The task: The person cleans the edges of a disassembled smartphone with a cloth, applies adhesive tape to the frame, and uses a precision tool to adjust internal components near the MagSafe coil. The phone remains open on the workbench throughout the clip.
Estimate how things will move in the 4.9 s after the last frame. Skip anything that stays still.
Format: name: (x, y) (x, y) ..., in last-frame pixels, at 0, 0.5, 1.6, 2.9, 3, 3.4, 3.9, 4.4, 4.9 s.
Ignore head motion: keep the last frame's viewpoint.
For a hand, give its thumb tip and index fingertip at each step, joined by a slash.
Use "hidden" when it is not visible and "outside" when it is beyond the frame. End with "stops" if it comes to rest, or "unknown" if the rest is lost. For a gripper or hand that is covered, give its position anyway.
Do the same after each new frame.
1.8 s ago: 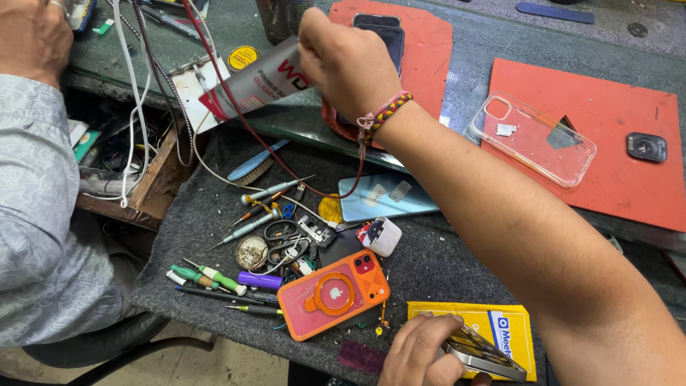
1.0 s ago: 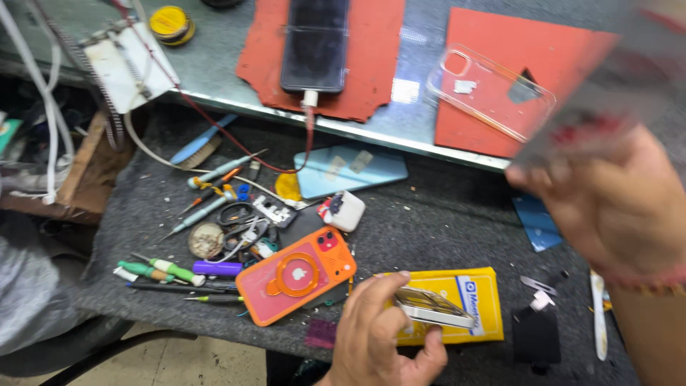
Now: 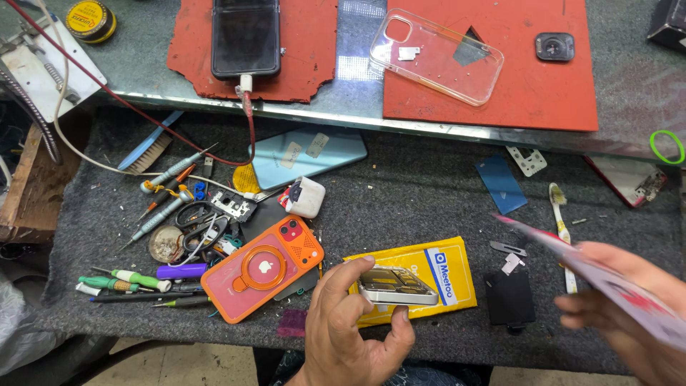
silver WD foil pouch: (595, 277) (535, 281) (486, 345) (469, 342) (467, 345) (469, 352) (475, 333) (446, 333) (433, 336)
smartphone with exposed copper coil: (398, 286) (398, 288) (398, 292) (397, 296) (397, 296) (393, 295) (373, 280) (379, 279) (369, 279)
left hand: (401, 311)/(364, 298) (401, 313)/(366, 300) (403, 317)/(363, 310) (403, 319)/(362, 317) (402, 320)/(361, 318) (408, 326)/(357, 313) (380, 295)/(340, 287) (389, 297)/(370, 289) (379, 295)/(353, 284)
right hand: (617, 269)/(583, 257) (538, 278)/(536, 240) outside/(537, 372) (511, 376)/(507, 358) (517, 371)/(504, 347) (467, 353)/(456, 331) (413, 309)/(440, 293) (400, 308)/(423, 289) (399, 316)/(411, 283)

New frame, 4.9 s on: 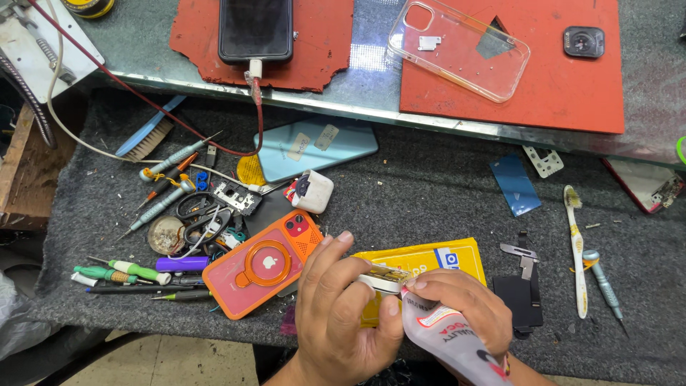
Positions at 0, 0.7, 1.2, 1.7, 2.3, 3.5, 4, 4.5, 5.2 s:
silver WD foil pouch: (452, 341) (447, 336) (448, 329) (447, 324) (455, 296) (496, 245) stops
smartphone with exposed copper coil: (384, 279) (385, 278) (374, 270) (366, 268) (361, 261) (374, 266) (397, 272) (405, 251) (408, 254)
left hand: (393, 295)/(368, 284) (408, 286)/(368, 282) (385, 271)/(350, 271) (365, 266)/(329, 268) (346, 255)/(315, 253) (353, 254)/(327, 246) (408, 285)/(388, 251) (415, 279)/(385, 179) (393, 262)/(393, 181)
right hand: (410, 317)/(424, 283) (406, 312)/(419, 283) (412, 300)/(414, 281) (413, 304)/(416, 285) (418, 293)/(415, 283) (547, 261)/(628, 227) (405, 322)/(386, 243) (408, 308)/(384, 238) (411, 299)/(405, 236)

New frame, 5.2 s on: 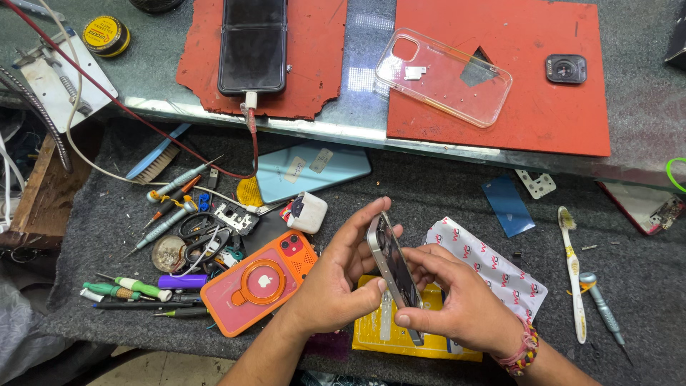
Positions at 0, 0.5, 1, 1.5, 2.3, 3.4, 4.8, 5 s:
right hand: (400, 321)/(397, 257) (398, 316)/(393, 258) (400, 315)/(393, 257) (400, 313)/(394, 257) (405, 308)/(394, 256) (407, 303)/(392, 256) (419, 298)/(392, 271) (421, 296)/(393, 273)

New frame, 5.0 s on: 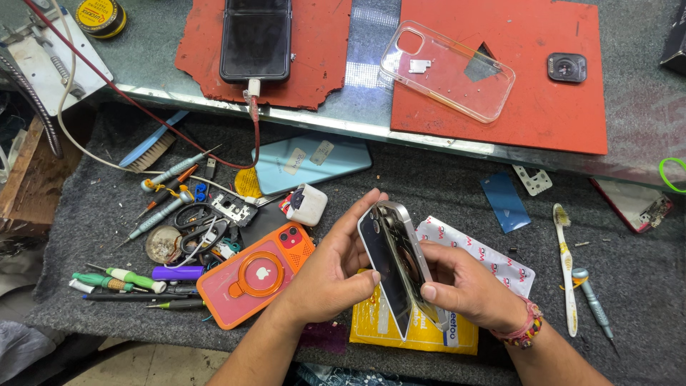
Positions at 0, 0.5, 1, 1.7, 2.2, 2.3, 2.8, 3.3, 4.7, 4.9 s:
smartphone with exposed copper coil: (409, 264) (415, 259) (416, 255) (422, 246) (424, 245) (425, 246) (432, 257) (414, 291) (418, 283) (428, 285)
black phone back panel with white rim: (385, 270) (380, 270) (371, 269) (367, 264) (365, 262) (365, 263) (324, 263) (266, 265) (281, 264) (281, 264)
left hand: (373, 278)/(375, 195) (367, 273)/(371, 194) (349, 265)/(366, 193) (344, 258)/(364, 195) (349, 240)/(368, 199) (350, 239)/(367, 199) (314, 237)/(325, 205) (298, 240)/(289, 218) (403, 327)/(381, 248) (415, 334)/(405, 251)
right hand: (424, 290)/(393, 267) (438, 278)/(403, 260) (441, 270)/(402, 250) (446, 252)/(407, 242) (445, 251)/(409, 241) (446, 250)/(411, 240) (440, 261)/(421, 253) (426, 308)/(411, 284) (420, 310)/(410, 285) (426, 319)/(416, 292)

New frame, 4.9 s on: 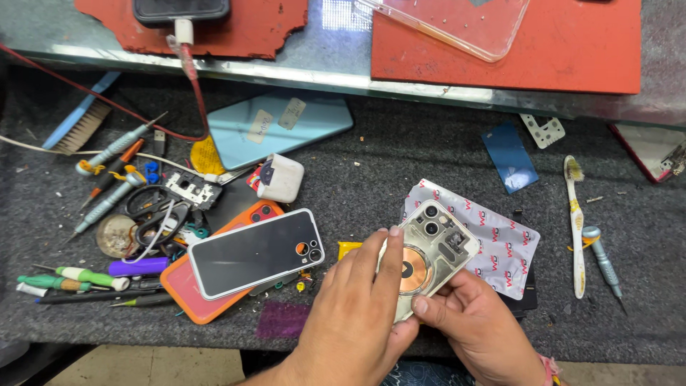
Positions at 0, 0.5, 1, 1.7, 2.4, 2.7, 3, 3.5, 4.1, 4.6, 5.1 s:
silver WD foil pouch: (489, 238) (470, 230) (512, 202) stops
smartphone with exposed copper coil: (420, 263) (410, 268) (404, 266) stops
left hand: (409, 324)/(393, 233) (374, 294)/(395, 237) (381, 287)/(394, 241) (380, 285)/(391, 244) (380, 287)/(389, 247) (381, 288)/(391, 247) (382, 287)/(391, 246) (388, 295)/(404, 255) (418, 283)/(436, 248) stops
right hand: (420, 301)/(407, 269) (489, 280)/(497, 253) (474, 263)/(478, 247) (445, 263)/(448, 249) (443, 264)/(444, 248) (444, 264)/(441, 246) (446, 264)/(442, 247) (471, 296)/(469, 274) (456, 297)/(450, 268) (460, 296)/(453, 264) (460, 294)/(452, 261)

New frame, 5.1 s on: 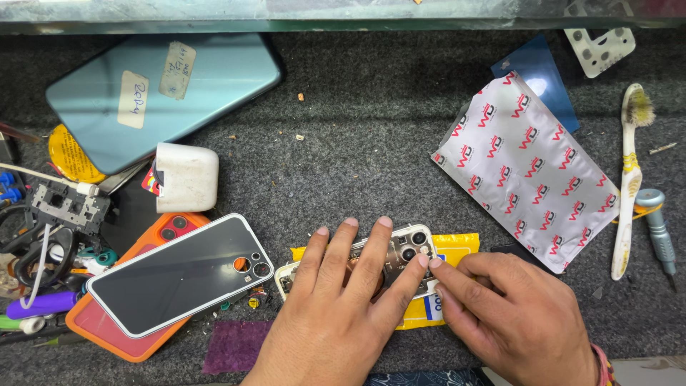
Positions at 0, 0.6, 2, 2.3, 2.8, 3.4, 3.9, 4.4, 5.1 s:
blue-grey precision screwdriver with yellow band: (658, 233) (658, 233) (658, 233) (658, 233) (658, 233) (658, 233) outside (416, 338) (384, 337)
left hand: (391, 303)/(421, 255) (384, 306)/(402, 256) outside (315, 384)/(326, 364) (310, 371)/(294, 331) outside/(358, 323) outside/(368, 309) outside/(371, 310) outside/(369, 306)
right hand: (445, 301)/(435, 267) (448, 298)/(440, 271) (498, 283)/(504, 271) (454, 301)/(457, 284) (448, 303)/(444, 288) (619, 249)/(642, 237) (645, 230)/(661, 210) (398, 318)/(404, 318) (376, 327)/(369, 317)

